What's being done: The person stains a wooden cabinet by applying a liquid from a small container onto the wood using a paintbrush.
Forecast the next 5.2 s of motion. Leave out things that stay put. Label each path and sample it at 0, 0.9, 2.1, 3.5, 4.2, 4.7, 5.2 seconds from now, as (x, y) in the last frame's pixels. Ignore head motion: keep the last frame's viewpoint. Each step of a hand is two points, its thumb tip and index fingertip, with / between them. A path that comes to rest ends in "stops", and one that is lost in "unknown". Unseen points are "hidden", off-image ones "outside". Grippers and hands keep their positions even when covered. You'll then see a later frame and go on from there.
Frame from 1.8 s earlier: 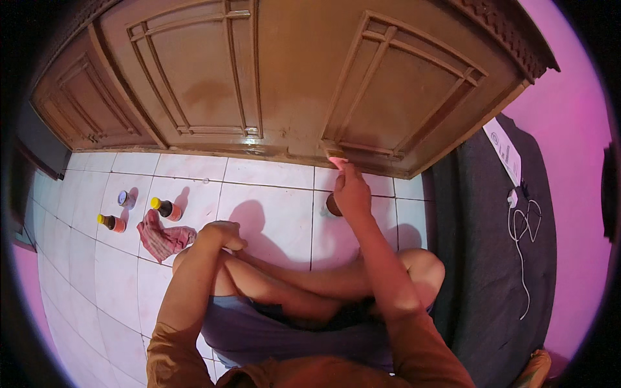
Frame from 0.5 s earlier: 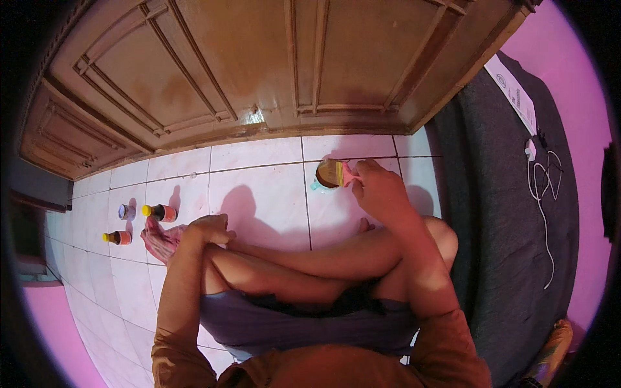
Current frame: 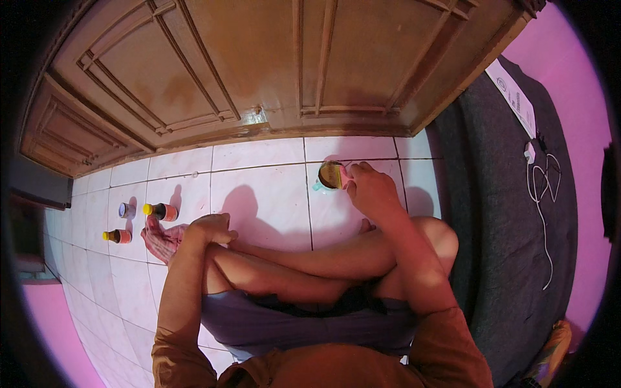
pink-handled paintbrush: (344, 176) (356, 171) (323, 145) (308, 134) (316, 134) (319, 131) (320, 126)
right hand: (351, 183)/(354, 176) (375, 174)/(376, 171) (329, 159)/(325, 161) (300, 146)/(304, 147) (311, 145)/(314, 147) (313, 146)/(317, 148) (315, 139)/(318, 141)

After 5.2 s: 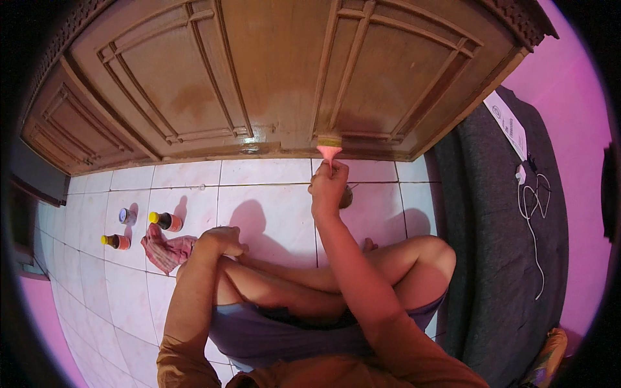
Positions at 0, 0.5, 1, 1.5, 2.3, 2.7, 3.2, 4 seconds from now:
pink-handled paintbrush: (329, 149) (335, 138) (336, 131) (337, 116) (357, 68) (327, 157) (351, 89) (331, 166)
right hand: (324, 162)/(326, 163) (331, 156)/(335, 158) (331, 152)/(334, 153) (334, 133)/(338, 136) (357, 94)/(357, 95) (325, 168)/(327, 172) (351, 111)/(352, 115) (331, 178)/(338, 176)

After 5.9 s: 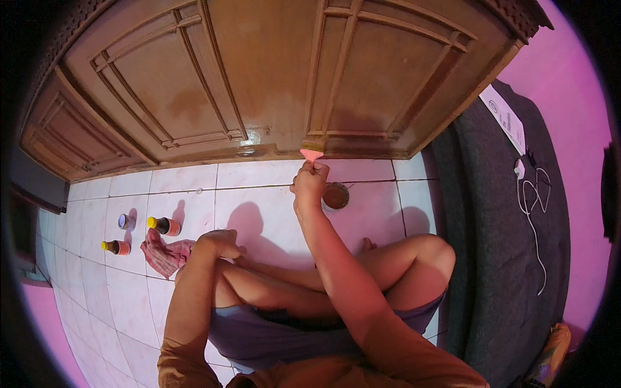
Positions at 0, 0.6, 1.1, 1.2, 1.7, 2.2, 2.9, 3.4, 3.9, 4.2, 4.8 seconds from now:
pink-handled paintbrush: (311, 153) (318, 153) (314, 160) (318, 154) (324, 157) (320, 160) (323, 155) (314, 157) (317, 160) (321, 163) (311, 159)
right hand: (309, 162)/(310, 166) (310, 165)/(313, 168) (311, 168)/(312, 171) (313, 166)/(314, 169) (314, 168)/(316, 171) (315, 168)/(316, 171) (315, 165)/(316, 166) (314, 166)/(316, 167) (315, 170)/(319, 171) (316, 172)/(319, 174) (310, 169)/(309, 170)

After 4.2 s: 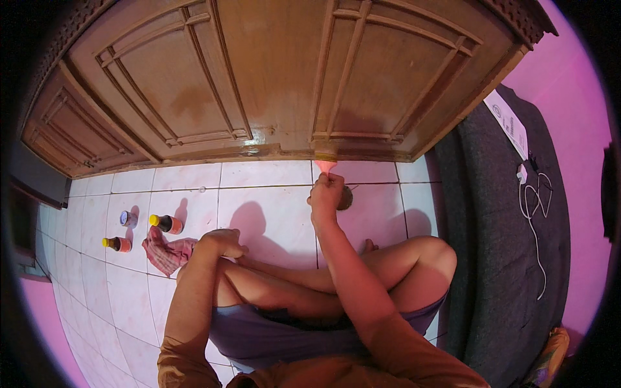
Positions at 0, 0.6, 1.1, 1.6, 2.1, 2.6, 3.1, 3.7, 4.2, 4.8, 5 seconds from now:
pink-handled paintbrush: (325, 164) (315, 160) (342, 160) (349, 160) (352, 155) (333, 154) (358, 152) (355, 154) (372, 155) (379, 155) (333, 155)
left hand: (246, 252)/(233, 242) (246, 252)/(234, 242) (247, 252)/(234, 242) (247, 252)/(233, 242) (244, 253)/(230, 245) (239, 254)/(227, 244) (237, 249)/(219, 235) (240, 249)/(227, 253) stops
right hand: (320, 173)/(323, 175) (314, 170)/(313, 171) (337, 168)/(338, 171) (344, 168)/(346, 170) (354, 161)/(356, 164) (338, 160)/(339, 162) (356, 158)/(356, 157) (359, 159)/(359, 161) (373, 162)/(373, 164) (376, 161)/(375, 164) (345, 160)/(345, 162)

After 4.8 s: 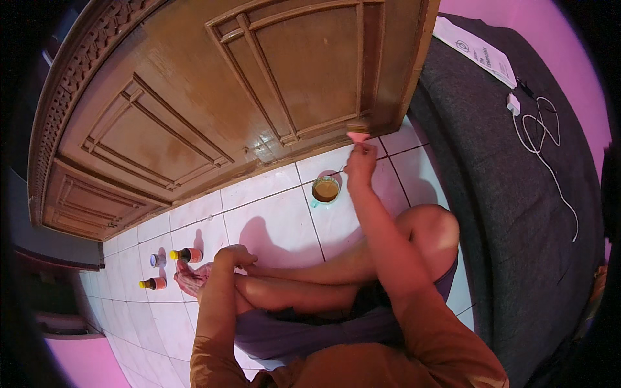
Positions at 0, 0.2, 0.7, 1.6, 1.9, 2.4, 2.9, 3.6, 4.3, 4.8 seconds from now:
pink-handled paintbrush: (358, 136) (312, 150) (339, 141) (357, 141) (347, 142) (356, 137) (321, 150) (334, 176) (329, 181) (328, 180)
left hand: (256, 259)/(246, 265) (255, 259)/(246, 265) (256, 258)/(247, 264) (254, 260)/(244, 266) (254, 259)/(246, 265) (256, 257)/(247, 264) (257, 258)/(247, 265) (259, 258)/(252, 264) (256, 259)/(250, 264) (262, 242)/(252, 239)
right hand: (357, 142)/(357, 146) (325, 151)/(326, 153) (337, 148)/(338, 148) (354, 150)/(355, 149) (347, 151)/(347, 153) (352, 151)/(352, 151) (331, 158)/(331, 158) (343, 168)/(345, 167) (329, 174)/(339, 174) (333, 171)/(341, 171)

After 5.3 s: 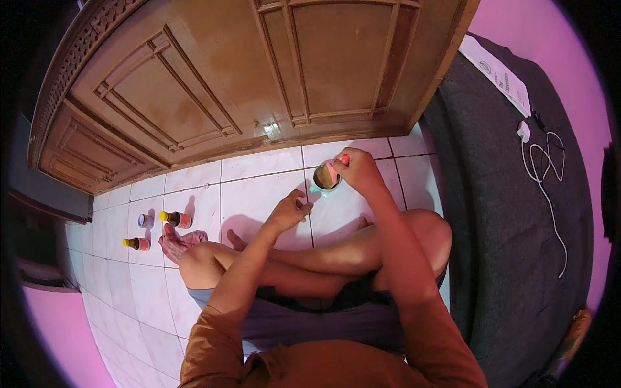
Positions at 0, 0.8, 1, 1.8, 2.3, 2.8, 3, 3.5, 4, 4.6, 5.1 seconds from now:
pink-handled paintbrush: (333, 170) (336, 167) (342, 169) (352, 173) (352, 163) (360, 138) (375, 130) (402, 117) (421, 65) (416, 65) (416, 67)
small teal-handled cup of stain: (326, 178) (328, 177) (327, 180) (325, 185) (321, 188) stops
left hand: (312, 207)/(305, 200) (316, 193)/(315, 188) (319, 196)/(315, 194) (319, 202)/(313, 198) (316, 203)/(308, 198) (292, 213)/(283, 203) (267, 226)/(259, 216) (266, 230)/(255, 228) (271, 225)/(258, 230) (271, 223)/(260, 226) (271, 222)/(260, 226)
right hand: (336, 163)/(342, 164) (342, 157)/(348, 160) (350, 157)/(353, 163) (371, 164)/(371, 169) (373, 158)/(373, 164) (381, 146)/(375, 147) (393, 143)/(386, 141) (413, 130)/(413, 126) (432, 83)/(433, 75) (425, 77)/(426, 71) (418, 91)/(422, 79)

